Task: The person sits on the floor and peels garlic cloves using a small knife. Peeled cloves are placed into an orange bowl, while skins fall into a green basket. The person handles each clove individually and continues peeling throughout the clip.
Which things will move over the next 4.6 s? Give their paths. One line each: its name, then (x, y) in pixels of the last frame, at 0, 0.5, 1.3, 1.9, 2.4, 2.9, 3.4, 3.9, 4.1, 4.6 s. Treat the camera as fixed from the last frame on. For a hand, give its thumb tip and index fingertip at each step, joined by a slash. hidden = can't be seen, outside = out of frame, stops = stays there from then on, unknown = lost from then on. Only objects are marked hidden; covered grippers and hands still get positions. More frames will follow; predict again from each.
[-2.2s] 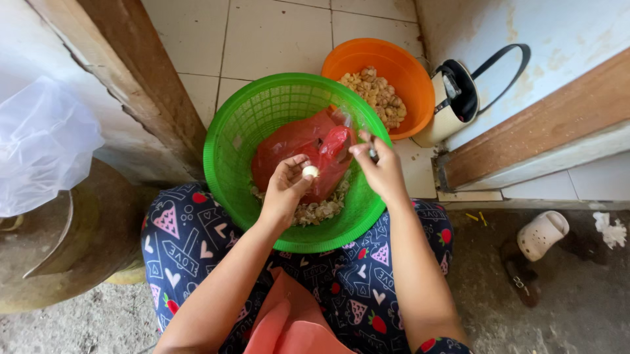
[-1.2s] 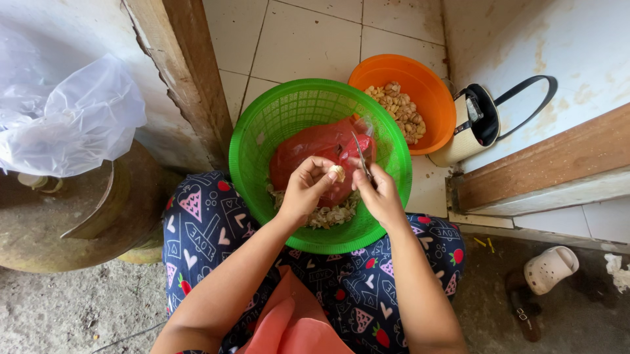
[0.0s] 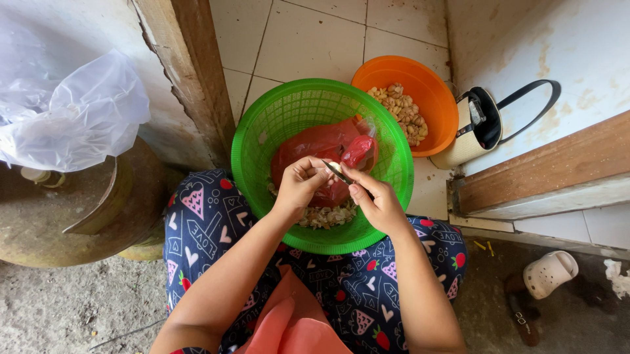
small paring knife: (343, 176) (341, 174) (351, 167) (366, 164) (345, 176) (347, 170) (343, 172) (352, 163) (354, 163) (345, 173)
plump garlic clove: (334, 168) (332, 172) (348, 176) (340, 172) (336, 170) (335, 169) (332, 170) (338, 169) stops
left hand: (327, 170)/(330, 166) (331, 172)/(330, 170) (341, 177)/(345, 168) (342, 181)/(338, 165) (338, 176)/(336, 164) (338, 175)/(336, 165) (335, 174)/(332, 165) (339, 179)/(339, 160) (339, 178)/(340, 162) (336, 174)/(336, 167)
right hand: (349, 188)/(343, 168) (346, 184)/(344, 174) (363, 179)/(359, 180) (371, 171)/(362, 164) (350, 184)/(343, 165) (354, 180)/(347, 166) (350, 184)/(342, 165) (360, 176)/(353, 162) (361, 176)/(356, 162) (352, 184)/(347, 163)

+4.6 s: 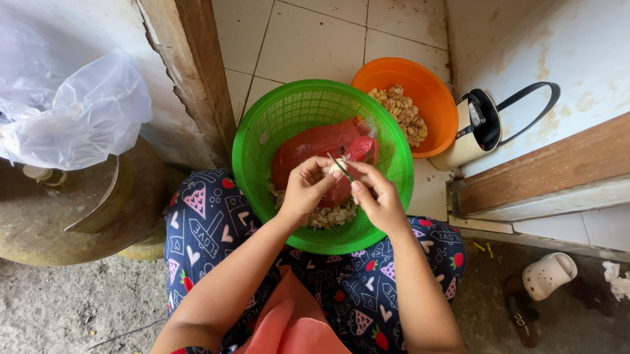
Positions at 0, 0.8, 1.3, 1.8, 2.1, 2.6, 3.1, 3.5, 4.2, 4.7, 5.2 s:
small paring knife: (346, 174) (343, 172) (347, 168) (350, 170) (351, 171) (338, 172) (347, 168) (346, 171) (349, 171) (357, 167) (373, 164)
left hand: (337, 174)/(337, 168) (336, 173)/(336, 171) (338, 174)/(338, 167) (333, 168)/(342, 158) (327, 164)/(332, 156) (326, 166)/(330, 164) (330, 166)/(334, 156) (338, 176)/(338, 156) (336, 175)/(340, 161) (338, 174)/(343, 160) (335, 175)/(341, 155)
right hand: (353, 185)/(348, 163) (349, 183)/(344, 162) (352, 178)/(346, 163) (359, 178)/(345, 169) (356, 182)/(347, 164) (344, 184)/(343, 166) (356, 179)/(343, 169) (353, 182)/(341, 167) (357, 181)/(343, 171) (368, 177)/(353, 163) (377, 174)/(361, 164)

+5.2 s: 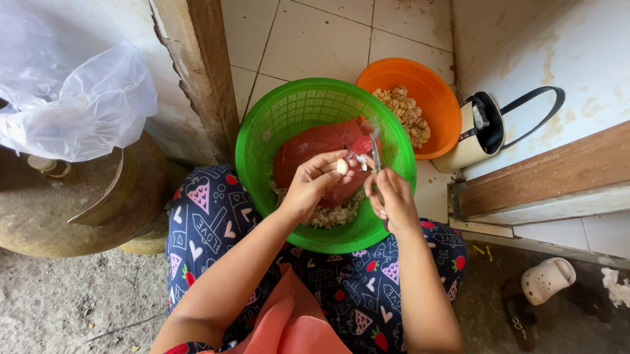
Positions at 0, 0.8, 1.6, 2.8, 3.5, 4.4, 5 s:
small paring knife: (377, 163) (348, 172) (346, 170) (369, 160) (348, 172) (356, 161) (400, 177)
left hand: (339, 174)/(346, 153) (341, 171)/(342, 160) (340, 171)/(336, 160) (339, 169)/(338, 158) (340, 169)/(335, 163) (333, 164)/(332, 151) (338, 172)/(337, 171)
right hand: (381, 174)/(365, 163) (354, 182)/(349, 164) (352, 182)/(346, 164) (368, 176)/(360, 162) (354, 183)/(349, 160) (362, 173)/(352, 156) (378, 173)/(388, 184)

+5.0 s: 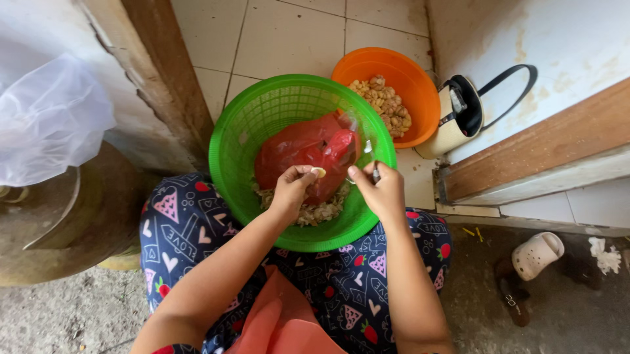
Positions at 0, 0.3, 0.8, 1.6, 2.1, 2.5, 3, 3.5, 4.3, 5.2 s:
small paring knife: (375, 172) (420, 148) (389, 160) (377, 156) (371, 158) (368, 157) (365, 161) (330, 150) (313, 167) (310, 169)
plump garlic clove: (318, 172) (364, 136) hidden hidden hidden hidden hidden hidden hidden hidden
left hand: (314, 171)/(314, 171) (357, 140)/(357, 135) (311, 125)/(312, 123) (273, 180)/(276, 159) (296, 168)/(284, 156) (300, 174)/(299, 168) (305, 168)/(305, 172) (313, 171)/(313, 166) (301, 167)/(310, 160) (305, 171)/(306, 166)
right hand: (353, 170)/(364, 181) (399, 147)/(398, 153) (379, 163)/(385, 133) (365, 163)/(364, 153) (361, 164)/(361, 155) (359, 165)/(359, 155) (356, 167)/(356, 157) (338, 162)/(325, 151) (323, 180)/(314, 161) (317, 182)/(311, 163)

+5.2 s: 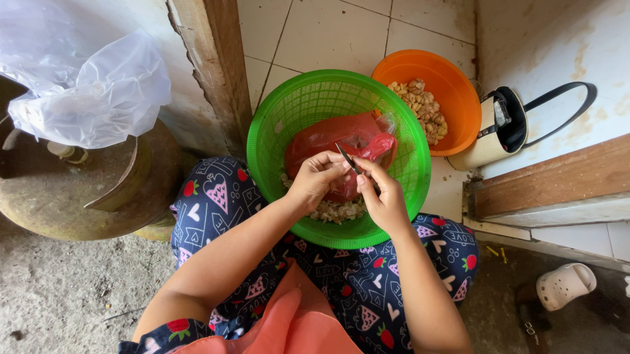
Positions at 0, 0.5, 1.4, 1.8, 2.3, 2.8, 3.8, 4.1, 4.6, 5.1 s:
small paring knife: (352, 164) (354, 167) (368, 158) (352, 166) (351, 167) (357, 165) (355, 164) (357, 161) (361, 165) (354, 165)
right hand: (358, 178)/(354, 158) (360, 180)/(354, 165) (373, 171)/(366, 160) (361, 181)/(357, 167) (359, 181)/(354, 164) (365, 177)/(355, 166) (361, 176)/(355, 162) (365, 175)/(357, 163) (369, 172)/(355, 162) (362, 178)/(355, 162)

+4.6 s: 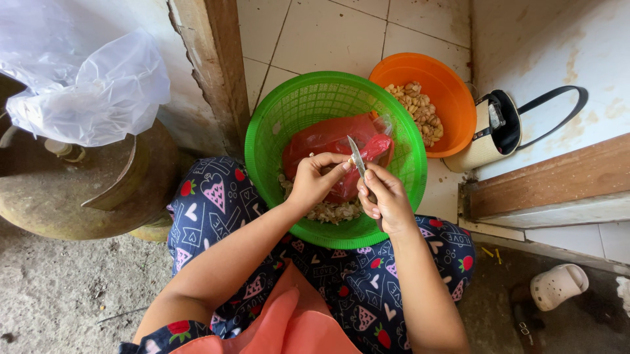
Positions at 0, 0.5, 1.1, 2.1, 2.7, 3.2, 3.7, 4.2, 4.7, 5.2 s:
small paring knife: (360, 165) (354, 165) (356, 165) (364, 161) (355, 168) (357, 166) (362, 163) (393, 175) (415, 172) (473, 152)
small garlic clove: (350, 161) (349, 161) (347, 161) (345, 159) (346, 159) (348, 163) (344, 157) (325, 146) (337, 162) hidden
left hand: (349, 167)/(351, 159) (347, 166)/(350, 160) (347, 166)/(349, 160) (342, 161)/(347, 154) (343, 163)/(347, 154) (345, 167)/(346, 159) (340, 160)/(342, 155) (322, 145)/(322, 144) (338, 162)/(337, 160) (409, 105)/(418, 97)
right hand: (368, 173)/(354, 163) (361, 178)/(354, 163) (364, 177)/(355, 164) (370, 174)/(361, 158) (358, 178)/(356, 158) (364, 177)/(358, 163) (369, 175)/(362, 162) (379, 178)/(378, 175) (399, 162)/(411, 181) (455, 148)/(451, 152)

